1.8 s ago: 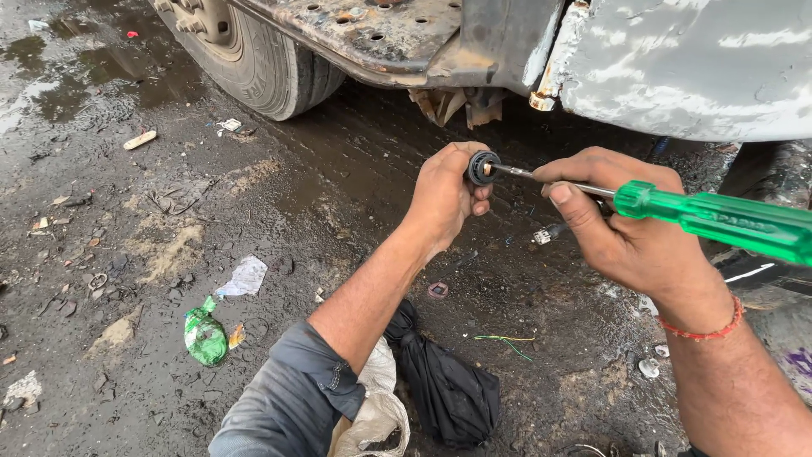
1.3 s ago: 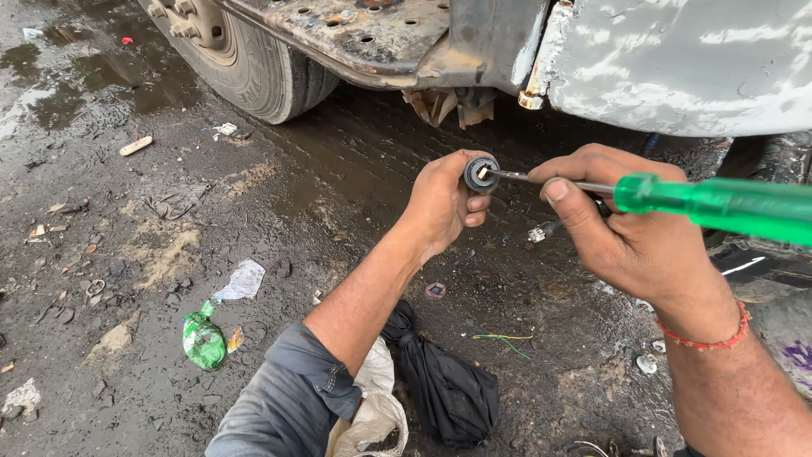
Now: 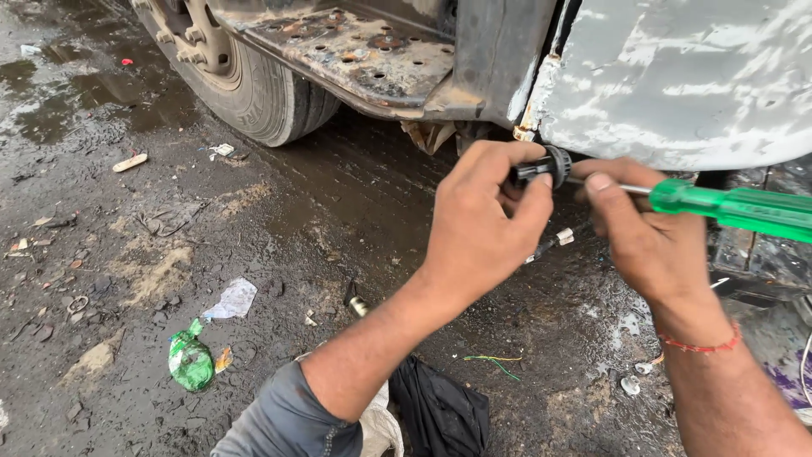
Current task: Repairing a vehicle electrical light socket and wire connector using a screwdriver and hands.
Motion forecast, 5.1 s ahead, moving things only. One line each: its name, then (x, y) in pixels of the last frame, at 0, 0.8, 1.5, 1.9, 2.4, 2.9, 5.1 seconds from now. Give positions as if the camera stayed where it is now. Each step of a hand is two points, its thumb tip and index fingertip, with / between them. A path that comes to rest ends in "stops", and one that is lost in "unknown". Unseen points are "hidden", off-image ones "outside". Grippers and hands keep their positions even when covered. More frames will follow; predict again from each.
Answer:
green-handled screwdriver: (704, 203) (684, 185) (668, 194) (593, 263) (726, 192) (605, 250) hidden
black light socket: (546, 168) (574, 200) (522, 173) (532, 179) (518, 177) (536, 175) (380, 205)
left hand: (542, 177)/(537, 152) (586, 205)/(569, 176) (496, 161)/(524, 151) (512, 168)/(526, 165) (502, 158)/(531, 155) (525, 169)/(531, 159) (398, 211)/(389, 207)
right hand: (596, 181)/(580, 172) (593, 193)/(570, 197) (604, 180)/(585, 200) (546, 183)/(559, 179) (642, 158)/(616, 170) (546, 200)/(555, 187) (474, 253)/(472, 259)

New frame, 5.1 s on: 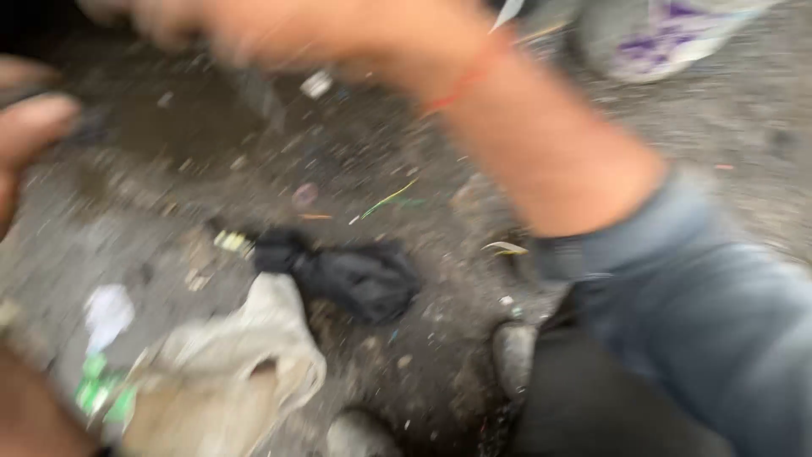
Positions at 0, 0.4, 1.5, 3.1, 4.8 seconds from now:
green-handled screwdriver: hidden hidden (554, 338) (525, 240) hidden
black light socket: (79, 124) (319, 144) hidden hidden hidden
left hand: (108, 115)/(106, 115) (312, 132)/(314, 129) (411, 300)/(413, 273) (312, 304)/(279, 275) unknown
right hand: (112, 145)/(161, 142) (163, 246)/(197, 230) (595, 323)/(596, 305) (548, 265)/(547, 260) unknown

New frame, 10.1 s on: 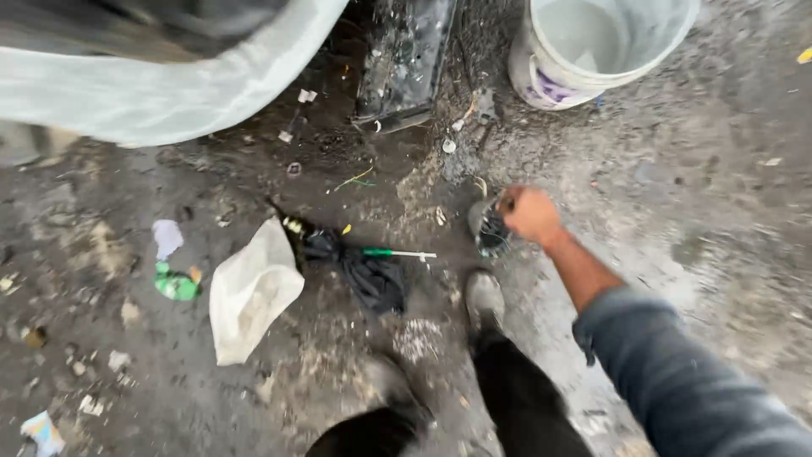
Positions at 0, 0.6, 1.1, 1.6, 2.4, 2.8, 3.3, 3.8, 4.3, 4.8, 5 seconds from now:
white light socket: (449, 146) (500, 197) (515, 221) (545, 160) (408, 318) (294, 344) (340, 324) (312, 338) (308, 345) stops
right hand: (501, 207)/(501, 204) (511, 198)/(510, 185) (536, 212)/(526, 216) (583, 174)/(605, 159) (449, 324)/(449, 279) (333, 346)/(334, 317) (358, 322)/(359, 300) (342, 336)/(330, 316) (332, 350)/(315, 324) stops

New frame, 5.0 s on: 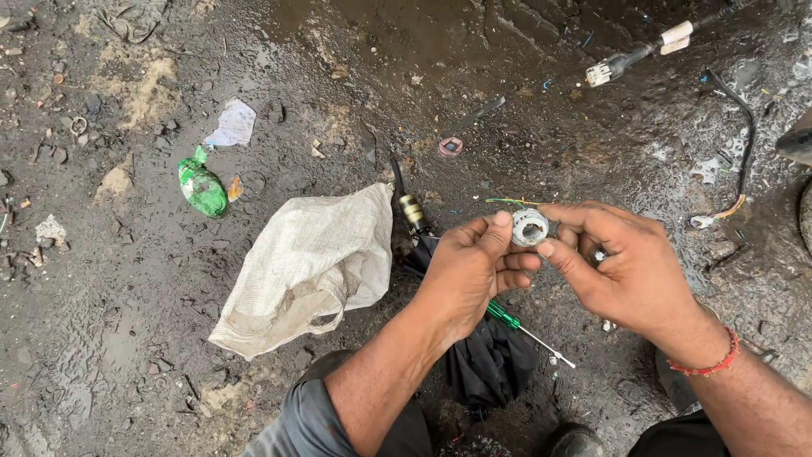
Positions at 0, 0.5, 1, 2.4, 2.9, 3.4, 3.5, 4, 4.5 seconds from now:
white light socket: (529, 228) (511, 314) (424, 355) (607, 254) (616, 253) (623, 258) (627, 261) (605, 249) (601, 230)
small copper spring contact: hidden hidden (398, 146) (673, 228) (664, 230) (659, 239) (659, 240) (673, 228) (657, 199)
left hand: (505, 215)/(525, 228) (499, 320)/(482, 300) (402, 293)/(412, 283) (657, 246)/(662, 229) (661, 250)/(671, 227) (663, 250)/(668, 236) (666, 249)/(668, 237) (659, 242)/(654, 231) (644, 220)/(647, 215)
right hand: (544, 250)/(541, 211) (451, 165)/(450, 153) (403, 151)/(403, 148) (692, 235)/(701, 185) (677, 225)/(684, 213) (670, 229)/(677, 220) (669, 228)/(675, 218) (680, 226)/(684, 217) (655, 239)/(674, 209)

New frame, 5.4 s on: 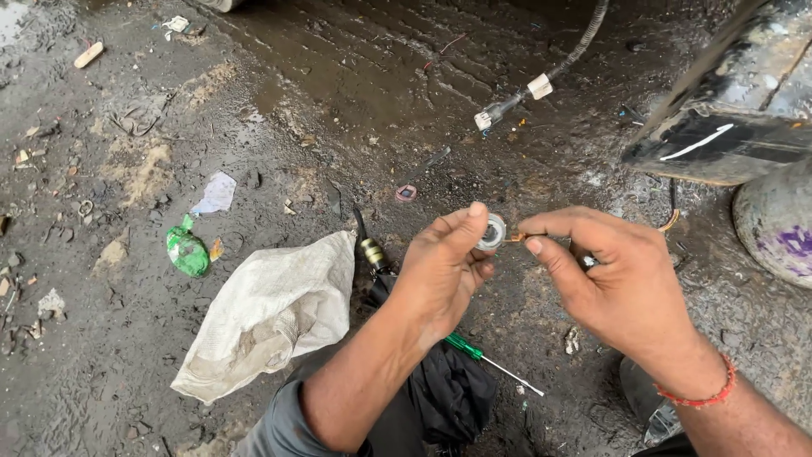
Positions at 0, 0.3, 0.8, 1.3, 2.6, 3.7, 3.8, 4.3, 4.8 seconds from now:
white light socket: (490, 232) (496, 235) (500, 234) (497, 236) (508, 237) (512, 241) (512, 242) (521, 203) (534, 185)
small copper spring contact: (515, 237) (516, 240) (516, 235) (516, 237) (519, 242) (527, 243) (526, 245) (534, 210) (547, 192)
left hand: (475, 209)/(478, 217) (487, 218)/(480, 217) (488, 225)/(481, 220) (493, 230)/(484, 214) (500, 235)/(491, 232) (503, 236)/(500, 231) (503, 237)/(500, 233) (515, 199)/(514, 188) (529, 176)/(533, 167)
right hand: (530, 244)/(525, 228) (528, 249)/(527, 230) (525, 251)/(523, 235) (524, 248)/(528, 233) (534, 255)/(536, 247) (539, 253)/(545, 251) (539, 255)/(545, 251) (542, 214)/(550, 213) (558, 201)/(563, 194)

